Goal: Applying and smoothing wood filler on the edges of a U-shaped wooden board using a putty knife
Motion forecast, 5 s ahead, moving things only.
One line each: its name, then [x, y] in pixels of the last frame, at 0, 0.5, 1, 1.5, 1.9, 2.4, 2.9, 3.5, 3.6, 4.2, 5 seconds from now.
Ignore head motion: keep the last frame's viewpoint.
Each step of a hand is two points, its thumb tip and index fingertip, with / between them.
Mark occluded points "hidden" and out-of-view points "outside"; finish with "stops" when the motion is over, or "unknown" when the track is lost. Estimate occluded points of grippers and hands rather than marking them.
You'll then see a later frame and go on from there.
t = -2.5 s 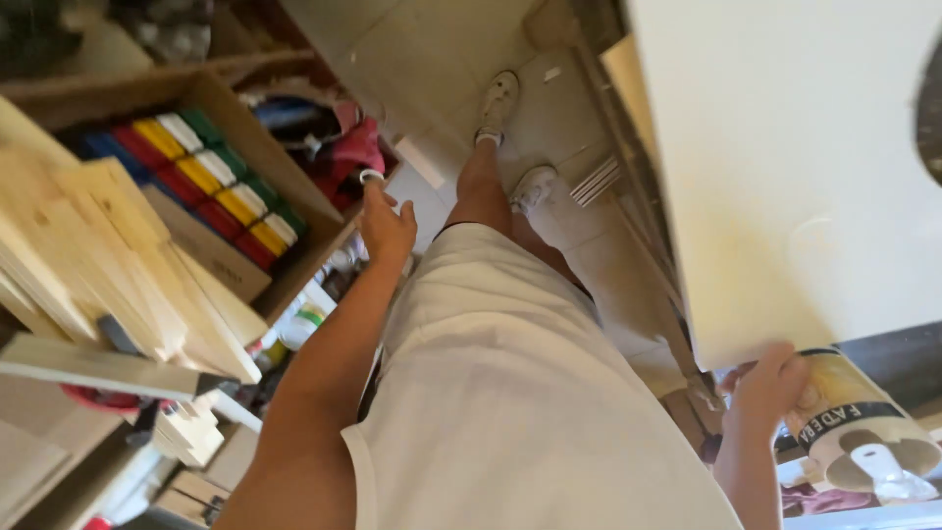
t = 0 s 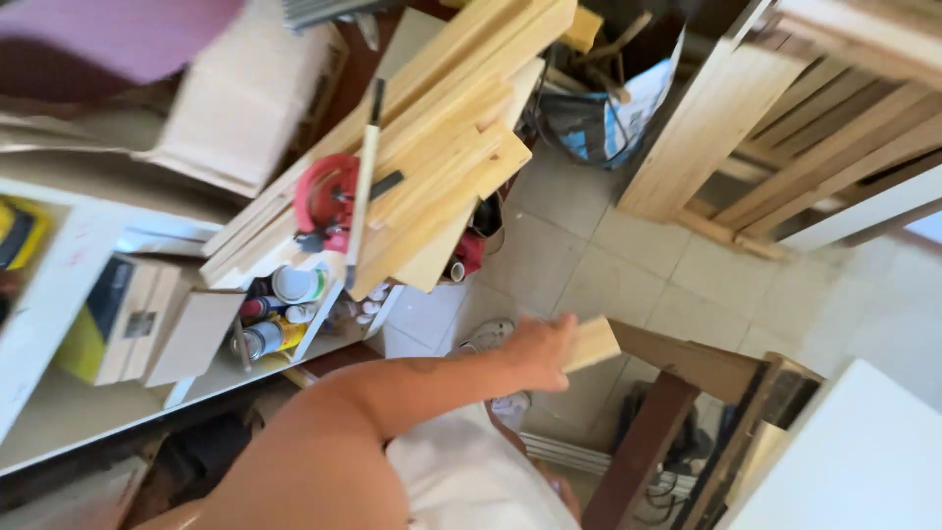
small pale wood block: [586, 344] [426, 93] hidden hidden hidden hidden hidden hidden hidden hidden hidden
left hand: [557, 380]/[561, 334] [420, 139]/[414, 90] [520, 233]/[522, 198] [618, 424]/[642, 410] [672, 491]/[682, 496] [756, 439]/[784, 447] outside outside outside outside outside
right hand: [547, 486]/[546, 480] [553, 435]/[548, 441] [579, 473]/[573, 472] outside outside outside outside outside outside outside outside

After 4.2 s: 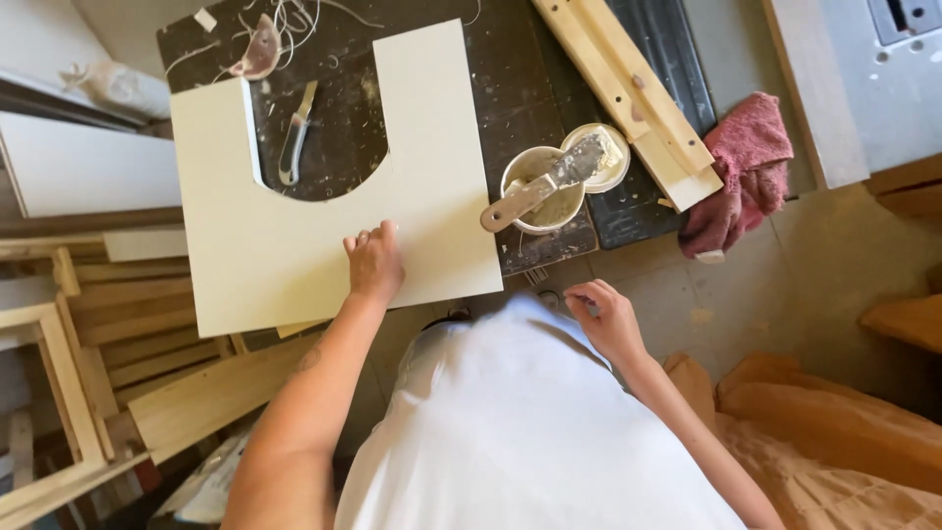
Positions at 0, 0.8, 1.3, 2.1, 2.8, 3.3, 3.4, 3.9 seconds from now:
putty knife with wooden handle: [548, 183] [548, 183] [548, 183] [548, 183] [514, 202] [524, 216] [519, 220] [338, 189]
left hand: [387, 254]/[392, 238] [394, 259]/[399, 245] [396, 251]/[402, 245] [476, 253]/[466, 253] [493, 227]/[488, 218] [526, 223]/[518, 224] [518, 226]/[516, 221] [338, 206]/[341, 195]
right hand: [570, 301]/[567, 296] [520, 295]/[517, 289] [508, 296]/[507, 289] [504, 282]/[504, 269] [544, 246]/[588, 205] [546, 235]/[581, 202] [547, 236]/[580, 203] [515, 271]/[520, 263]

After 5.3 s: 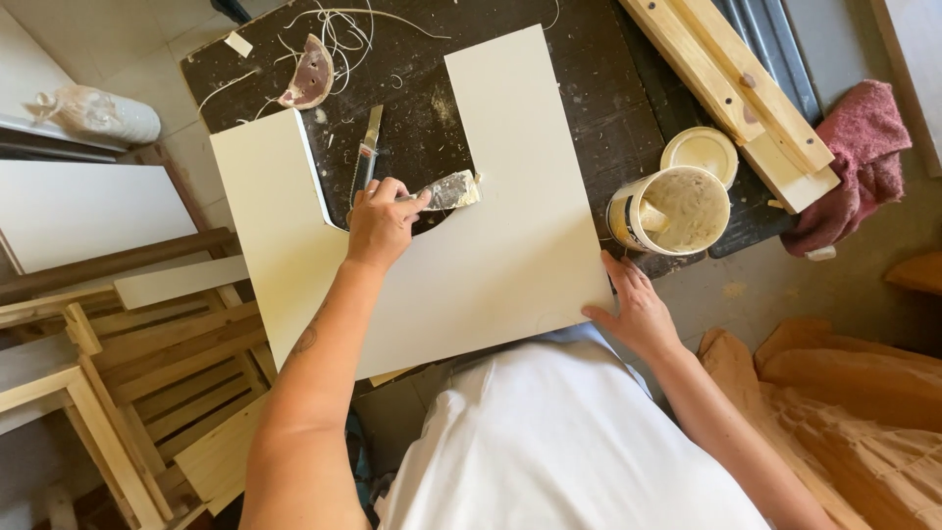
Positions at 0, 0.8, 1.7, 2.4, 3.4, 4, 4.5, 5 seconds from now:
putty knife with wooden handle: [422, 199] [430, 196] [433, 202] [429, 185] [379, 271] [355, 275] [318, 279] [319, 267]
left hand: [416, 213]/[428, 199] [420, 211]/[432, 194] [425, 219]/[438, 203] [422, 203]/[433, 186] [377, 290]/[381, 272] [353, 291]/[361, 275] [324, 299]/[320, 279] [323, 287]/[323, 267]

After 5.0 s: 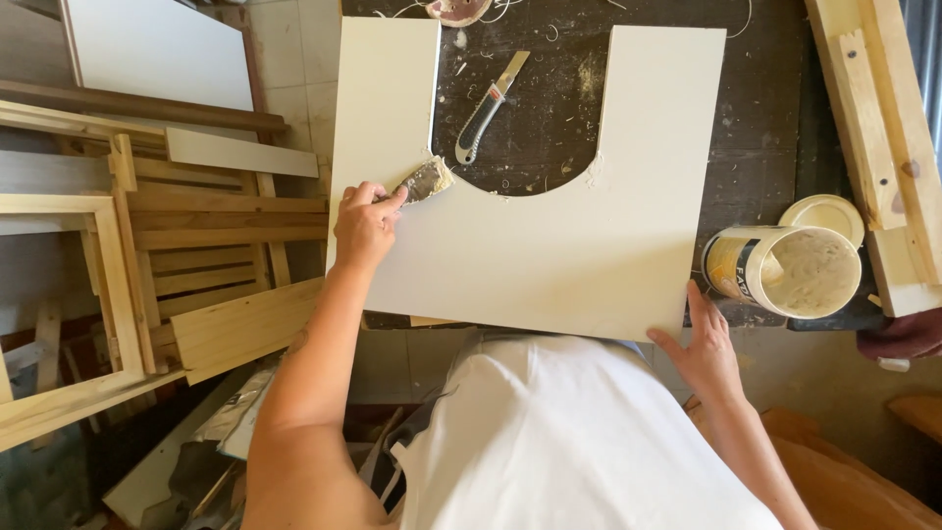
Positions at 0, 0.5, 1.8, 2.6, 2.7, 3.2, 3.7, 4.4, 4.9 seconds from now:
putty knife with wooden handle: [403, 193] [418, 202] [414, 201] [436, 206] [450, 204] [478, 207] [617, 259] [685, 281] [687, 280]
left hand: [395, 214]/[404, 194] [408, 219]/[416, 199] [406, 223]/[413, 204] [425, 226]/[434, 210] [436, 221]/[447, 206] [464, 234]/[476, 216] [595, 290]/[584, 252] [452, 194]/[440, 165] [480, 216]/[470, 186]
right hand: [649, 335]/[693, 287] [649, 335]/[693, 287] [649, 336]/[692, 287] [649, 337]/[692, 287] [650, 337]/[692, 287] [649, 337]/[692, 287] [577, 305]/[589, 285] [668, 308]/[674, 306] [669, 308]/[676, 303]

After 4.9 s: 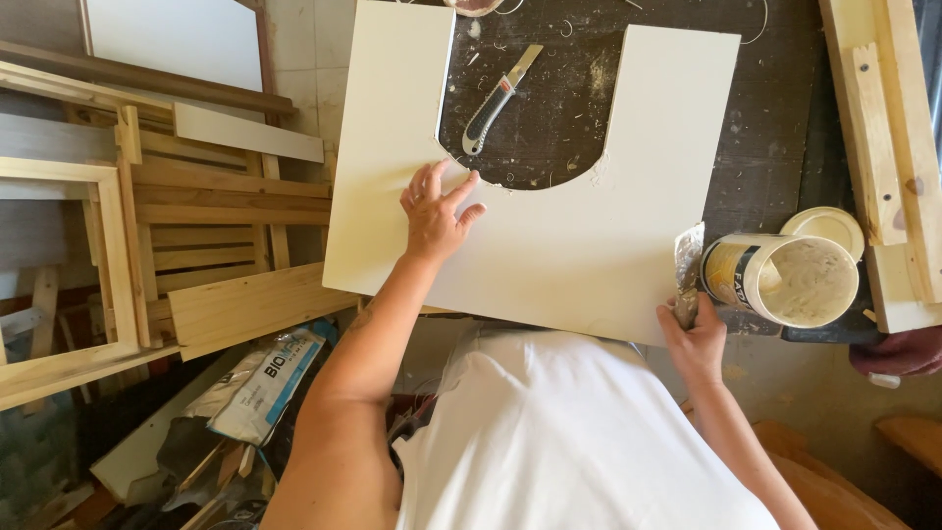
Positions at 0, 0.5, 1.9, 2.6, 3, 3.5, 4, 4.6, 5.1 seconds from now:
left hand: [484, 208]/[476, 178] [528, 224]/[520, 196] [463, 173]/[436, 142] [456, 149]/[428, 127] [459, 170]/[434, 146] [529, 210]/[503, 186] [523, 205]/[519, 191] [533, 201]/[541, 185] [533, 204]/[528, 186]

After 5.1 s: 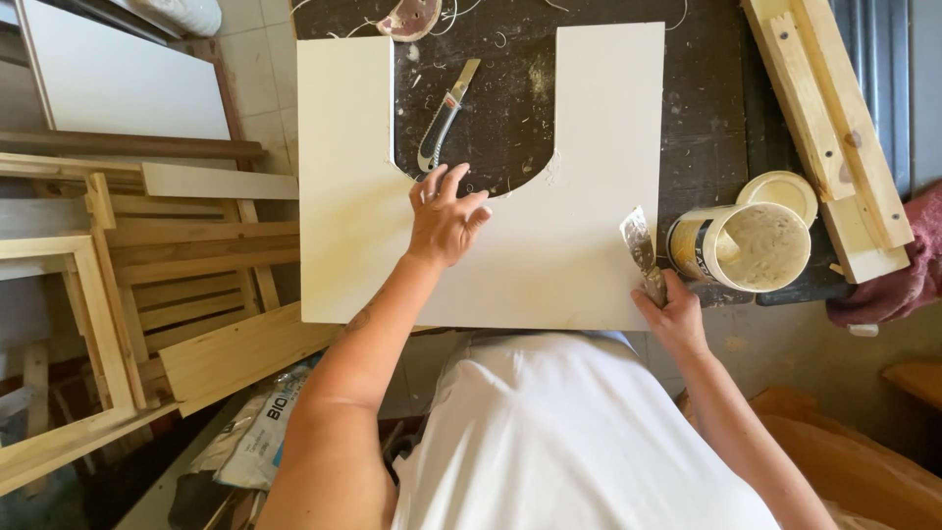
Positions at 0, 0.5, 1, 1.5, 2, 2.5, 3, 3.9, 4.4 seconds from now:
left hand: [492, 212]/[488, 195] [515, 209]/[512, 191] [529, 207]/[524, 187] [539, 199]/[533, 181] [539, 191]/[529, 182] [527, 185]/[519, 187] [486, 186]/[479, 203] [427, 199]/[433, 193] [413, 201]/[418, 188]

